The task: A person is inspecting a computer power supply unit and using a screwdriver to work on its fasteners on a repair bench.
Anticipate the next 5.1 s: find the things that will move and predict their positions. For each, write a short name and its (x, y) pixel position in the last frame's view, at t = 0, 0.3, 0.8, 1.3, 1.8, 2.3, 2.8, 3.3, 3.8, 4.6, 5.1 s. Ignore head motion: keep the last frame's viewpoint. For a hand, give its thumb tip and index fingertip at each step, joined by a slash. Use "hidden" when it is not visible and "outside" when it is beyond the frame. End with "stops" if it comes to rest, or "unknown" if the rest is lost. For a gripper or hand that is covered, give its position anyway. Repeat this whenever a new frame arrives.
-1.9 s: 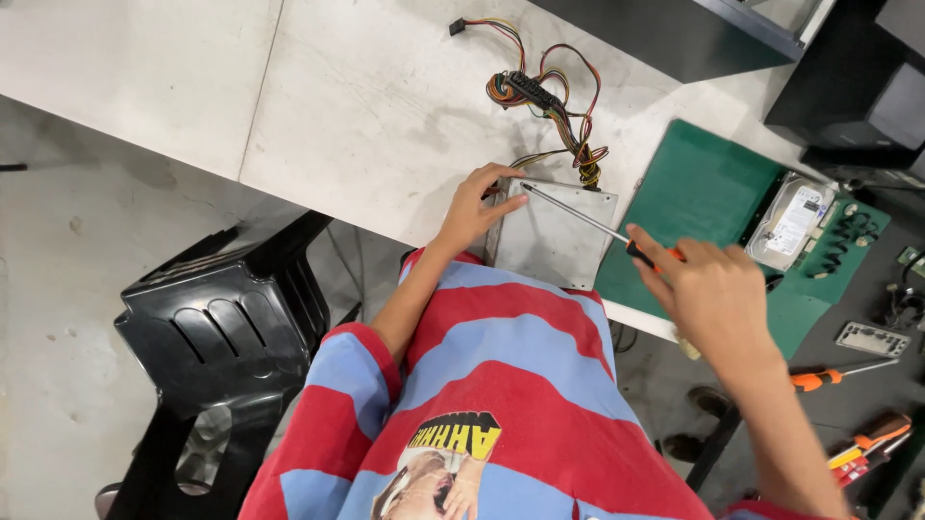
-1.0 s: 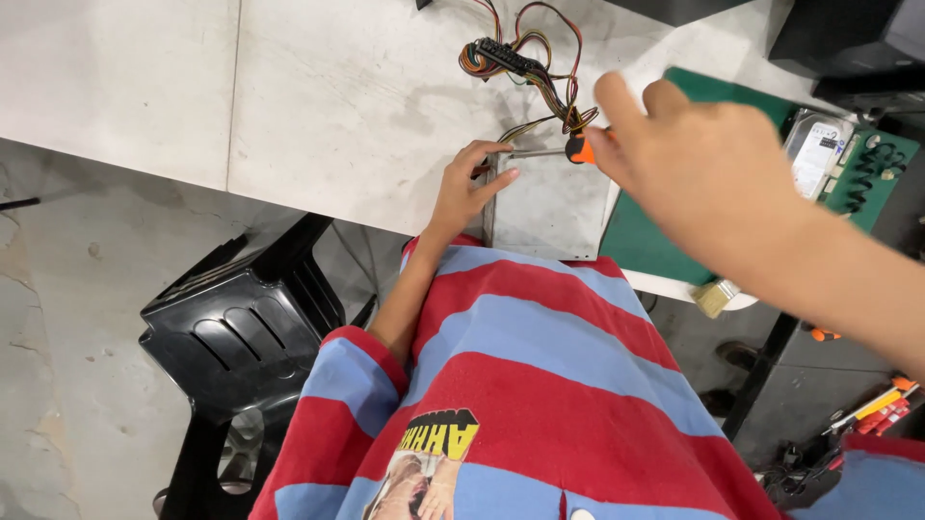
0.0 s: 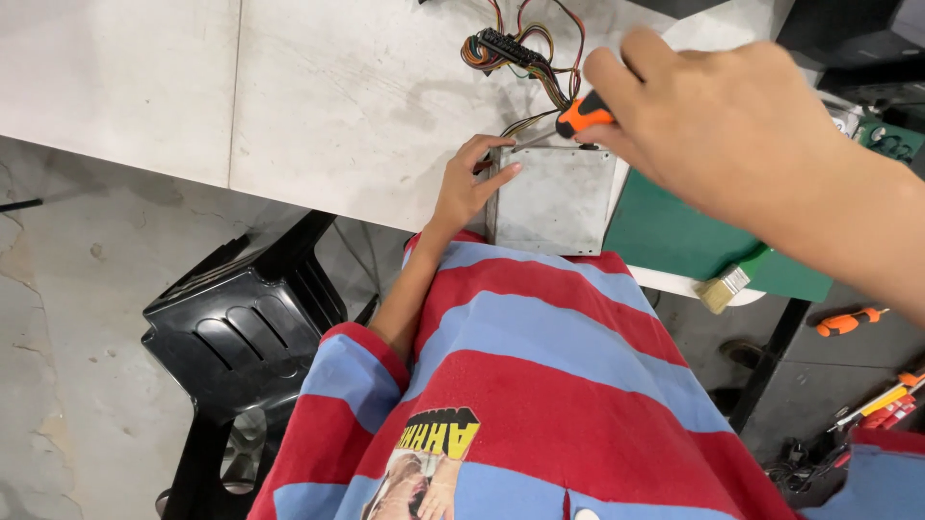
large orange and black screwdriver: (574, 120) (570, 119) (584, 115) (589, 129) (633, 113) (613, 123) (575, 119) (613, 127) (621, 130) (606, 135) (603, 154)
gray power supply unit with cables: (552, 201) (553, 201) (552, 201) (549, 197) (543, 191) stops
right hand: (603, 123)/(629, 81) (584, 123)/(608, 78) (582, 115)/(633, 93) (588, 140)/(630, 117) (630, 124)/(683, 125) (681, 115)/(630, 119) (635, 102)/(596, 94) (672, 104)/(611, 106) (660, 134)/(653, 110) (658, 122)/(634, 115) (649, 139)/(621, 137)

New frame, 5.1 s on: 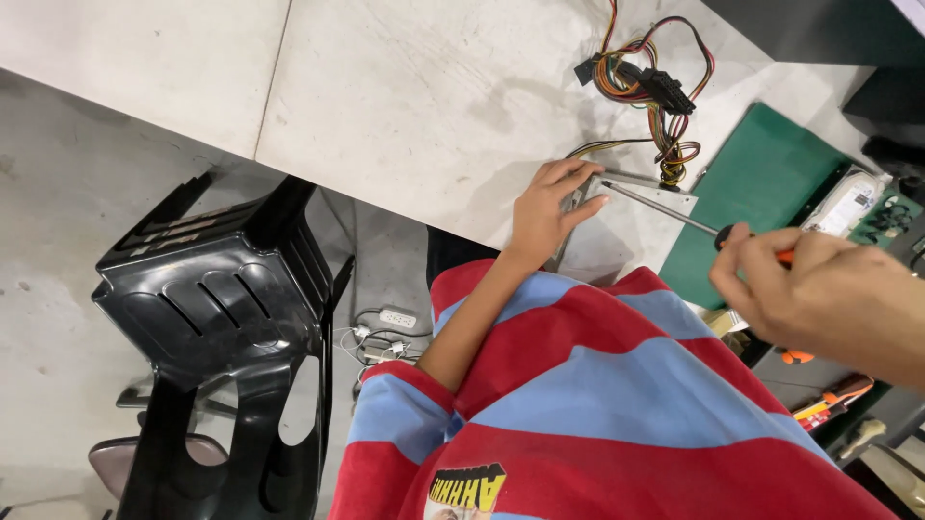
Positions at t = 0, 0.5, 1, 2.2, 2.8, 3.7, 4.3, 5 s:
large orange and black screwdriver: (728, 238) (756, 198) (754, 214) (775, 114) (699, 170) (789, 209) (824, 257) (806, 250)
gray power supply unit with cables: (619, 234) (618, 228) (613, 224) (626, 223) (659, 219) (664, 236) (678, 237) (669, 240)
left hand: (605, 198)/(602, 173) (604, 198)/(603, 173) (604, 194)/(600, 170) (604, 194)/(601, 168) (619, 197)/(618, 166) (721, 174)/(663, 147) (635, 218)/(645, 187) (632, 212)/(645, 186)
right hand: (782, 237)/(747, 223) (761, 223)/(808, 191) (763, 231)/(798, 253) (744, 219)/(781, 167) (737, 173)/(744, 146) (839, 256)/(833, 238) (924, 288)/(875, 256) (910, 277)/(868, 246)

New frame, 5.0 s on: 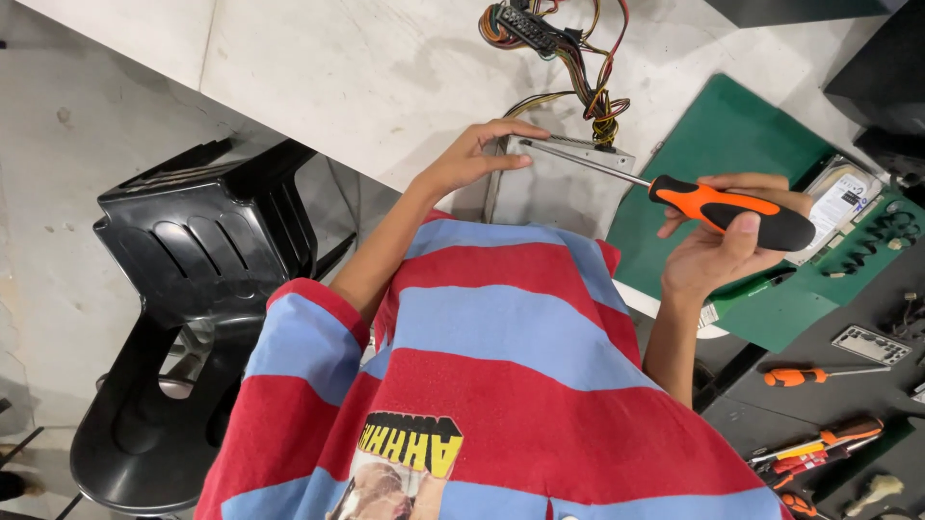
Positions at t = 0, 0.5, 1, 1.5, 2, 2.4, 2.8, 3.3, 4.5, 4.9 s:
large orange and black screwdriver: (661, 189) (652, 190) (647, 182) (544, 176) (582, 182) (588, 165) (565, 158) (601, 137) (539, 105) (570, 126)
gray power supply unit with cables: (559, 191) (556, 190) (556, 191) (536, 203) (539, 195) (544, 208) stops
left hand: (531, 163)/(548, 137) (531, 162)/(546, 138) (531, 162)/(546, 140) (523, 161)/(544, 140) (538, 154)/(552, 144) (524, 147)/(550, 152) (518, 137)/(546, 142) (524, 146)/(553, 132) (540, 53)/(555, 90) (590, 133)/(606, 154)
right hand: (751, 214)/(738, 193) (739, 214)/(734, 193) (737, 180)/(736, 186) (481, 185)/(575, 129) (550, 158)/(633, 163) (566, 143)/(617, 153) (640, 146)/(605, 153) (607, 100)/(609, 139) (598, 121)/(555, 87) (595, 94)/(658, 152)

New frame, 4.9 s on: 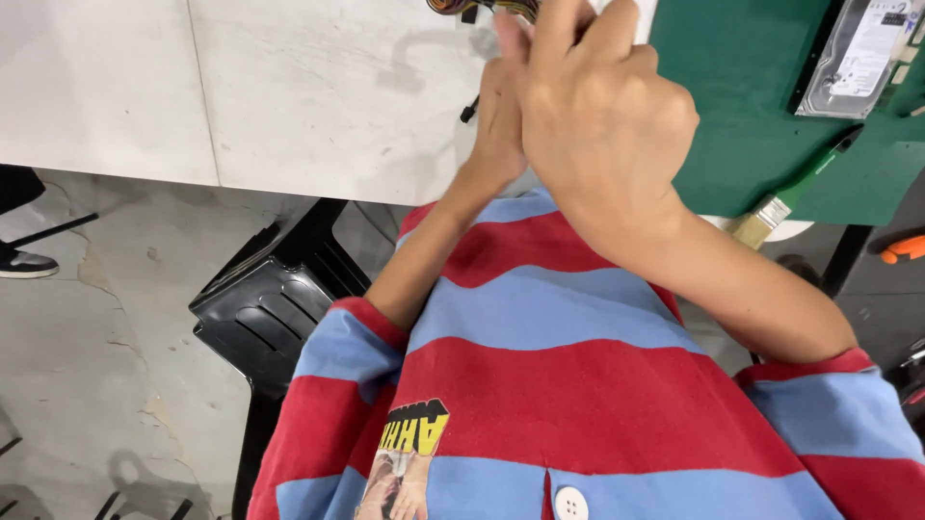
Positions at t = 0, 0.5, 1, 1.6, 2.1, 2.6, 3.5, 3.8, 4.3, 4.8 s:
large orange and black screwdriver: (496, 56) (542, 61) (485, 125) (542, 81) (519, 69) (545, 61) (761, 187) (690, 199) (606, 176) (588, 184)
left hand: (529, 57)/(562, 74) (533, 76)/(520, 70) (473, 27)/(498, 57) (558, 70)/(563, 73) (554, 93)/(523, 96) (547, 108)/(516, 86) (505, 108)/(499, 95) (504, 98)/(508, 83) (504, 87)/(515, 87) (500, 86)/(511, 86)
right hand: (510, 17)/(588, 38) (583, 61)/(544, 61) (469, 102)/(501, 68) (550, 41)/(586, 100) (589, 103)/(528, 83) (584, 58)/(540, 70) (770, 251)/(759, 244) (666, 255)/(676, 204) (593, 216)/(608, 181) (581, 215)/(595, 186)

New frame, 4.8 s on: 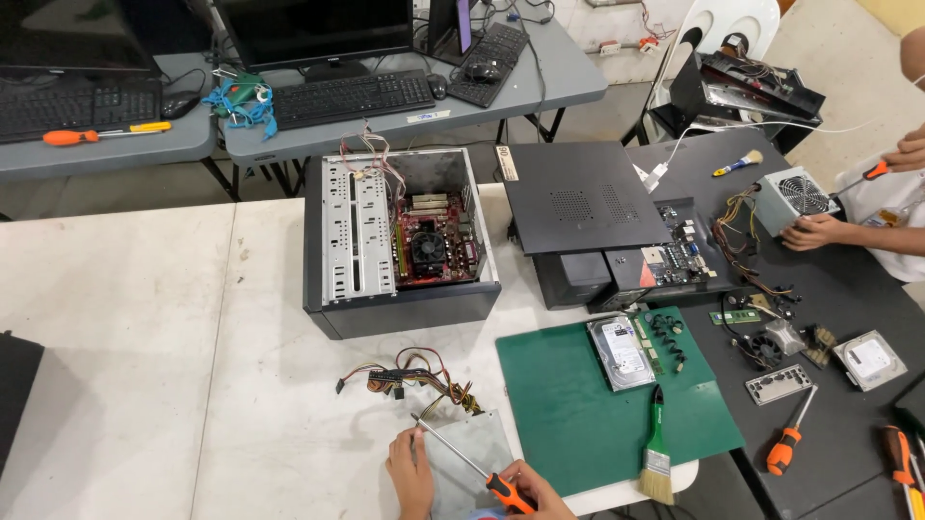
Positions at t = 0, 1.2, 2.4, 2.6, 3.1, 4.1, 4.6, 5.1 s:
large orange and black screwdriver: (494, 482) (481, 513) (445, 474) (452, 469) (495, 481) outside stops
left hand: (416, 434)/(425, 432) (423, 437)/(425, 431) (435, 446)/(460, 487) (444, 452)/(464, 491) (489, 465)/(508, 509) (488, 516)/outside outside outside
right hand: (498, 510)/(502, 484) outside/(491, 517) (627, 401)/(638, 397) (630, 398)/(636, 400) (563, 400)/(577, 386) (640, 438)/(595, 355) (647, 450)/(597, 367) (637, 453)/(614, 367)

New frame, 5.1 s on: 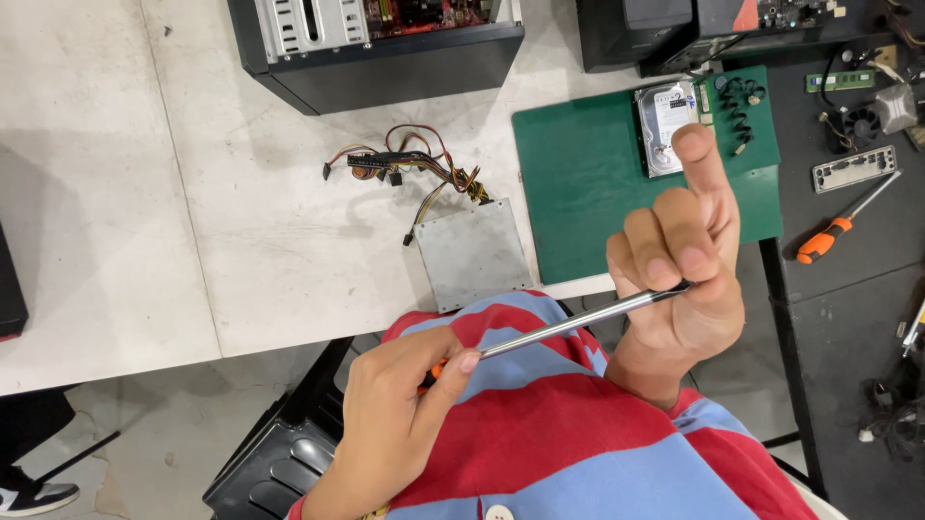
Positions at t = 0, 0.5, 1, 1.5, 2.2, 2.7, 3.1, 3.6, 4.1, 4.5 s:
large orange and black screwdriver: (457, 361) (456, 350) (460, 353) (484, 337) (526, 270) (630, 313) (618, 318) (601, 312) (588, 308) (578, 300)
small metal screw: hidden hidden hidden (678, 311) (508, 109) (562, 206) (535, 276) (520, 283) (510, 281) (507, 280)
left hand: (467, 353)/(451, 387) (461, 343)/(450, 366) (466, 342)/(447, 383) (498, 320)/(492, 361) (527, 241)/(547, 267) (547, 299)/(559, 301) (527, 300)/(542, 263) (533, 287)/(530, 271) stops
right hand: (701, 289)/(690, 151) (673, 268)/(673, 164) (664, 289)/(691, 185) (674, 357)/(709, 186) (547, 337)/(536, 334) (631, 377)/(678, 362) (654, 346)/(692, 331) (636, 329)/(665, 317) (621, 323)/(651, 312) (590, 312)/(644, 290)

